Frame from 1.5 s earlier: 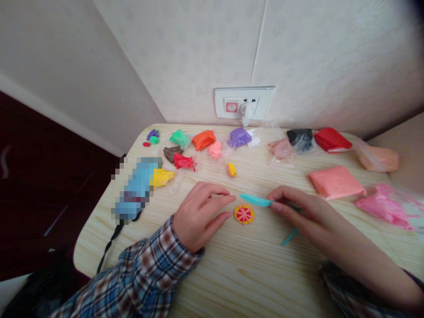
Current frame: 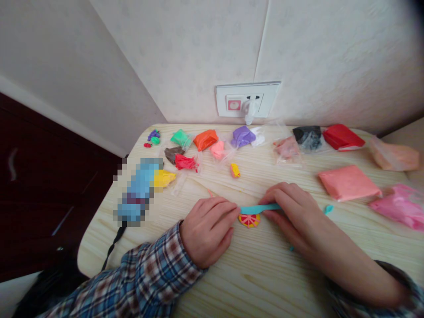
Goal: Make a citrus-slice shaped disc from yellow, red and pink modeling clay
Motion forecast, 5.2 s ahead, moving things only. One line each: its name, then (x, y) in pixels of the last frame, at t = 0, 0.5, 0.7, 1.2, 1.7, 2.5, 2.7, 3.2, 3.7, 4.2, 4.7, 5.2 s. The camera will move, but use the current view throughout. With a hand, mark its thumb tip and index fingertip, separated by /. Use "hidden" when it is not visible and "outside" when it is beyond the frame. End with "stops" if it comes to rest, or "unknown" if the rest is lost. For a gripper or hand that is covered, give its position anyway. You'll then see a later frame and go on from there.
teal plastic clay knife: (264, 208) (262, 210) (262, 210) (261, 210) (263, 212) (262, 214) (264, 215) (263, 217) stops
left hand: (230, 227)/(242, 212) (229, 227)/(242, 212) (230, 226)/(243, 212) (229, 226)/(243, 213) (228, 226)/(244, 213) (229, 224)/(243, 215) (229, 225)/(243, 216) (233, 225)/(244, 219) (234, 228)/(245, 222) (233, 229)/(245, 225) (233, 230)/(246, 225) (230, 227)/(245, 220)
right hand: (265, 209)/(261, 211) (264, 210)/(260, 210) (263, 209)/(261, 211) (264, 206)/(263, 211) (267, 210)/(263, 211) (265, 210)/(265, 216) (268, 212)/(267, 216) (268, 211)/(267, 218) (269, 213)/(267, 221) (270, 216)/(269, 224) (270, 214)/(269, 225) (266, 211)/(266, 222)

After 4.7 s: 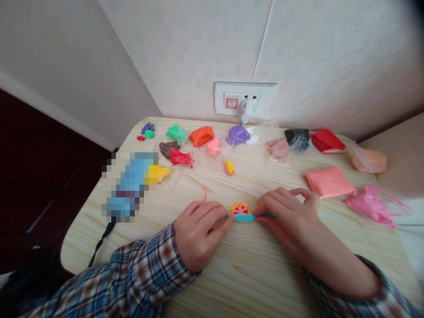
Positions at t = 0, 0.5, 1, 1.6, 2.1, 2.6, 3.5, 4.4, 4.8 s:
teal plastic clay knife: (256, 217) (254, 215) (253, 210) (253, 208) (254, 207) (253, 204) (253, 210) (254, 218) (254, 218)
left hand: (226, 224)/(238, 219) (224, 222)/(238, 215) (225, 221)/(236, 215) (227, 221)/(236, 213) (224, 219)/(236, 211) (220, 217)/(236, 208) (223, 220)/(237, 213) (228, 218)/(233, 213) (234, 217)/(234, 219)
right hand: (261, 209)/(260, 220) (258, 207)/(257, 216) (257, 204)/(257, 214) (258, 203)/(258, 213) (257, 203)/(257, 210) (259, 203)/(256, 208) (260, 207)/(256, 214) (261, 215)/(257, 218) (260, 215)/(258, 220)

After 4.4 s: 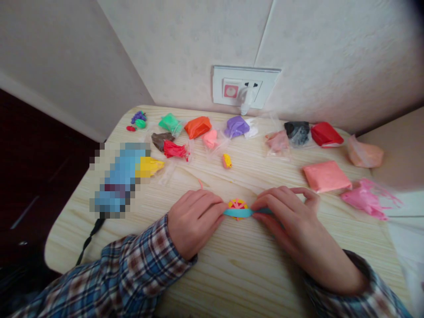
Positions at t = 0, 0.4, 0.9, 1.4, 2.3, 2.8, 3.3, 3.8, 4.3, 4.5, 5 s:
teal plastic clay knife: (251, 212) (251, 213) (251, 214) (252, 217) (243, 217) (252, 220) (252, 215) (250, 214) (251, 210) stops
left hand: (225, 213)/(229, 208) (230, 211)/(230, 213) (225, 217)/(230, 216) (221, 221)/(231, 216) (226, 227)/(232, 219) (217, 221)/(235, 211) (222, 227)/(233, 222) (228, 225)/(232, 225) (223, 227)/(233, 219) stops
right hand: (258, 210)/(253, 212) (257, 210)/(254, 214) (259, 207)/(257, 217) (258, 214)/(255, 217) (247, 215)/(248, 224) (257, 218)/(258, 220) (252, 222)/(249, 215) (255, 217)/(251, 220) (256, 214)/(251, 214) (255, 214)/(250, 213) (255, 212)/(252, 210)

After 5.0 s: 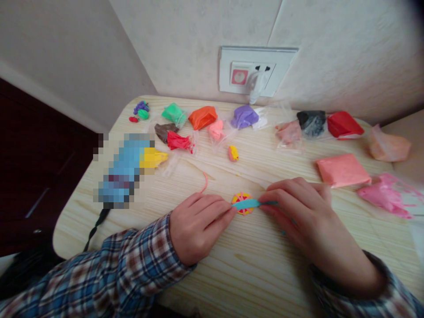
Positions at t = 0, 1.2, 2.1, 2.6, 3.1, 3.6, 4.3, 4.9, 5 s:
teal plastic clay knife: (259, 203) (258, 200) (257, 199) (257, 194) (255, 193) (253, 196) (252, 194) stops
left hand: (229, 220)/(239, 214) (231, 215)/(239, 208) (231, 211)/(237, 205) (204, 184)/(216, 161) (200, 178)/(208, 154) (223, 212)/(236, 205) (220, 208)/(236, 200) stops
right hand: (263, 207)/(259, 204) (265, 203)/(259, 206) (263, 203)/(258, 204) (264, 200)/(259, 195) (260, 200)/(254, 195) (258, 198)/(253, 200) (260, 196)/(253, 198) (261, 196)/(254, 197) (262, 196)/(256, 195)

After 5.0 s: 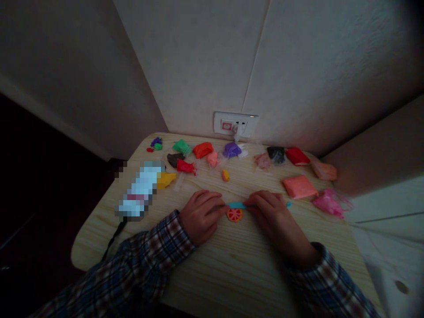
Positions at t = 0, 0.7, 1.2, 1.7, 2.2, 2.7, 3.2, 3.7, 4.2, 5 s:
teal plastic clay knife: (244, 205) (244, 207) (243, 208) (242, 206) (242, 207) (242, 210) (242, 210) (241, 208) (242, 210) (249, 198)
left hand: (216, 219)/(231, 210) (216, 217)/(230, 211) (218, 173)/(225, 152) (233, 150)/(230, 130) (228, 156)/(225, 141) (225, 208)/(224, 207) (227, 210)/(223, 209) (226, 206)/(223, 210) (227, 212)/(225, 208) (240, 234)/(237, 206)
right hand: (250, 208)/(245, 207) (248, 208)/(243, 209) (248, 208)/(242, 208) (248, 208)/(242, 208) (248, 209)/(242, 208) (247, 211)/(241, 211) (246, 212)/(242, 213) (248, 209)/(242, 211) (247, 210)/(242, 210) (257, 201)/(252, 199)

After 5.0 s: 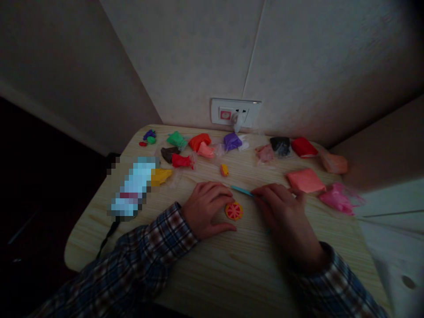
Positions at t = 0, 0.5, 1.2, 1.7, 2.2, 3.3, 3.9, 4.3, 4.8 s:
teal plastic clay knife: (250, 193) (246, 196) (239, 199) (240, 201) (240, 200) (253, 192) (245, 195) (242, 195) (238, 198)
left hand: (239, 232)/(236, 202) (230, 228)/(236, 208) (228, 224)/(236, 207) (228, 222)/(236, 207) (227, 221)/(236, 207) (234, 225)/(241, 200) (240, 222)/(232, 196) (232, 225)/(236, 201) (231, 219)/(236, 201)
right hand: (258, 197)/(252, 195) (253, 200)/(246, 198) (248, 201)/(240, 199) (247, 200)/(243, 204) (248, 199)/(248, 206) (259, 197)/(255, 199) (254, 200)/(249, 201) (250, 201)/(243, 202) (250, 200)/(243, 201)

